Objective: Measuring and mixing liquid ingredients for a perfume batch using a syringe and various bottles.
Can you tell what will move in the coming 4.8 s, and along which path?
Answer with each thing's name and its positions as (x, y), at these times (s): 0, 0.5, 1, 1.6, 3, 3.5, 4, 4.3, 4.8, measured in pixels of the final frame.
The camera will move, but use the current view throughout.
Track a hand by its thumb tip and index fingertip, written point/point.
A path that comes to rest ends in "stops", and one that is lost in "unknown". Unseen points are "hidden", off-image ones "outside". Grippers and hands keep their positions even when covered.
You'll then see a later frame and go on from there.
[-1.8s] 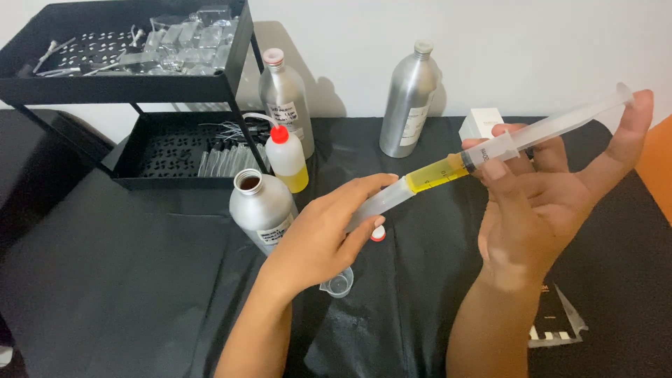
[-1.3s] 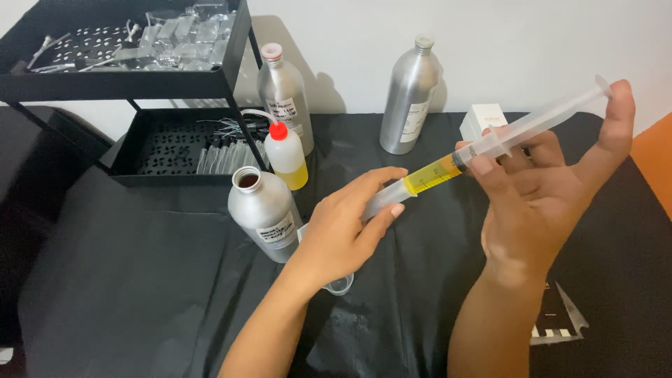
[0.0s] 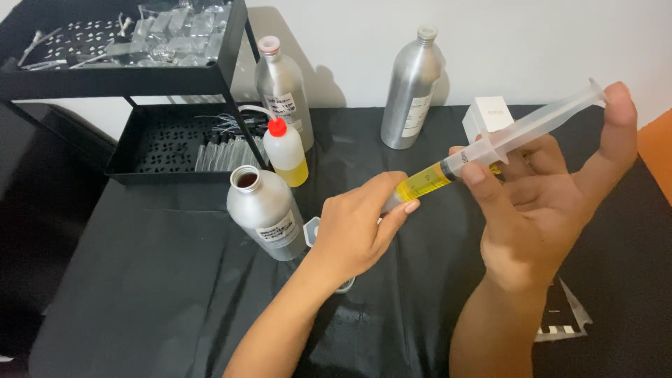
clear plastic syringe with tube: (462, 161) (459, 160) (454, 160) (445, 160) (441, 165) (439, 167) (438, 167) (442, 168) (484, 194)
clear plastic graduated cylinder: (362, 213) (363, 213) (367, 214) (373, 211) (376, 213) (377, 213) (378, 213) (382, 213) (396, 222)
left hand: (408, 202)/(405, 182) (414, 202)/(410, 183) (389, 187)/(414, 196) (390, 187)/(413, 196) (393, 187)/(413, 200) (393, 187)/(412, 202) (394, 187)/(415, 199) (398, 190)/(414, 201) (419, 211)/(434, 217)
right hand: (465, 162)/(617, 101) (458, 166)/(611, 99) (459, 167)/(603, 100) (448, 163)/(559, 102) (449, 167)/(521, 126) (451, 165)/(512, 131) (451, 161)/(503, 135) (470, 161)/(498, 118) (561, 168)/(541, 137)

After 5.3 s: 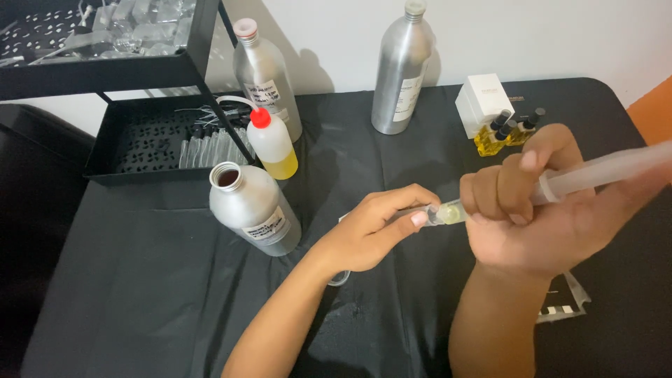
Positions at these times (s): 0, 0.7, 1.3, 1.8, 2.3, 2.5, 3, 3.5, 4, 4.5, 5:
clear plastic syringe with tube: (499, 200) (500, 210) (488, 208) (482, 199) (470, 192) (470, 186) (473, 195) (453, 220) (450, 230) (449, 236) (455, 243)
clear plastic graduated cylinder: (399, 218) (406, 229) (410, 234) (417, 241) (422, 249) (426, 249) (430, 250) (420, 254) stops
left hand: (424, 215)/(441, 216) (438, 234)/(451, 230) (439, 242)/(456, 227) (442, 247)/(465, 228) (438, 251)/(456, 226) (438, 253)/(447, 234) (442, 258)/(468, 228) (445, 258)/(454, 246) (443, 252)/(462, 257) (440, 253)/(440, 256) (435, 246)/(436, 253)
right hand: (663, 182)/(523, 175) (645, 176)/(480, 228) (556, 159)/(473, 215) (539, 147)/(449, 195) (492, 151)/(457, 159) (500, 144)/(454, 148) (532, 147)/(441, 190) (472, 204)/(413, 229) (467, 222)/(410, 242) (470, 225)/(406, 250) (475, 242)/(409, 249)

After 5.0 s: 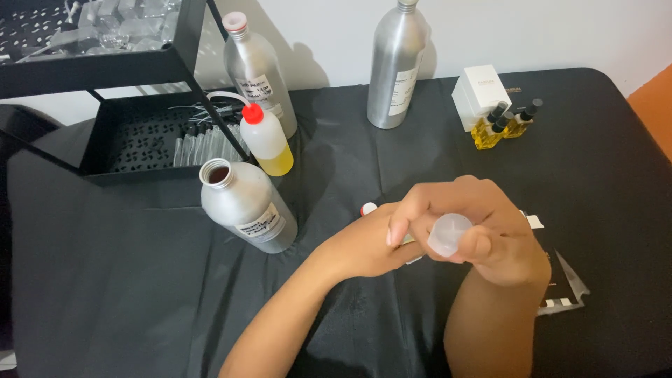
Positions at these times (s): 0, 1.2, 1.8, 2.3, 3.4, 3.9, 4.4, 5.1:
clear plastic syringe with tube: hidden hidden (452, 222) (465, 214) (486, 179) hidden (474, 208) (468, 184)
clear plastic graduated cylinder: (414, 246) (417, 233) (414, 230) (415, 230) (416, 231) (416, 233) (415, 232) (403, 224)
left hand: (430, 241)/(431, 248) (436, 242)/(442, 232) (433, 239)/(435, 236) (435, 242)/(440, 235) (436, 241)/(439, 225) (434, 246)/(438, 233) (432, 244)/(422, 235) (420, 229)/(422, 196)
right hand: (463, 235)/(400, 244) (486, 185)/(416, 197) (478, 214)/(441, 245) (498, 208)/(451, 240) (525, 151)/(461, 145) (497, 204)/(417, 204) (545, 170)/(436, 229) (539, 139)/(494, 132)

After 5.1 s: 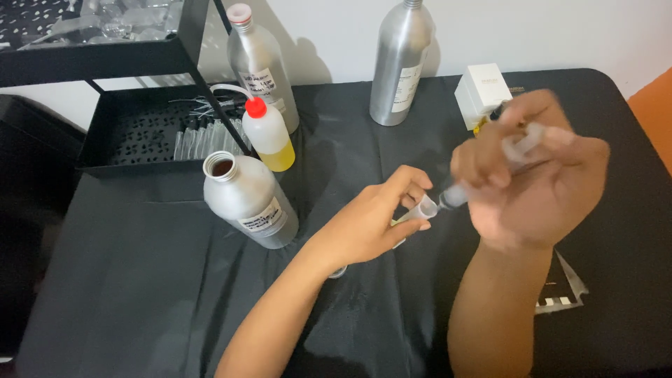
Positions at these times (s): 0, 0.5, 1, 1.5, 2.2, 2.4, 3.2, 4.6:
clear plastic syringe with tube: (485, 174) (509, 118) (497, 99) (405, 153) (386, 158) (385, 158) (384, 153) (384, 153)
clear plastic graduated cylinder: (407, 219) (371, 182) (356, 179) (352, 177) (340, 167) (339, 170) (365, 190) (341, 204)
left hand: (424, 225)/(427, 191) (390, 181)/(377, 162) (376, 173)/(363, 159) (372, 162)/(358, 146) (362, 161)/(345, 143) (360, 164)/(343, 148) (378, 170)/(361, 139) (338, 204)/(347, 168)
right hand: (549, 134)/(504, 127) (520, 124)/(599, 61) (519, 85)/(587, 74) (394, 159)/(422, 117) (373, 156)/(389, 137) (374, 156)/(391, 137) (374, 220)/(378, 202) (377, 218)/(376, 203)

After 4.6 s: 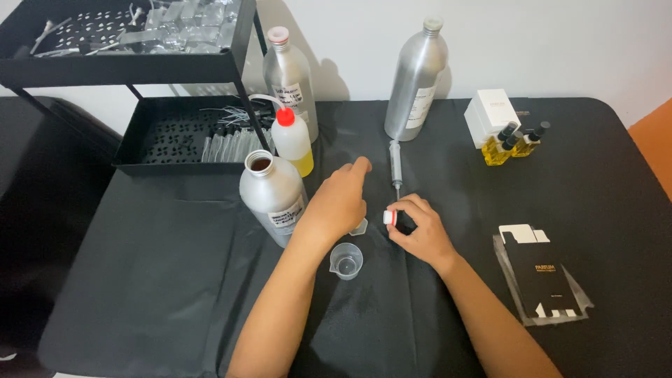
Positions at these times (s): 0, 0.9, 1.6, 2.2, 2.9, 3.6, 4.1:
clear plastic graduated cylinder: (358, 205) (365, 204) (367, 204) (360, 202) (346, 205) (329, 209) (329, 209)
small red and white bottle cap: (390, 217) (391, 217) (390, 214) (389, 215) (390, 210) (314, 166) (239, 153)
left hand: (356, 204)/(364, 172) (356, 203)/(367, 173) (354, 195)/(365, 167) (355, 201)/(364, 167) (369, 182)/(367, 127) (282, 196)/(276, 148) (273, 185)/(275, 148)
right hand: (388, 224)/(389, 209) (390, 225)/(388, 209) (388, 222)/(382, 207) (388, 223)/(384, 206) (392, 216)/(389, 198) (324, 176)/(320, 167) (256, 161)/(248, 157)

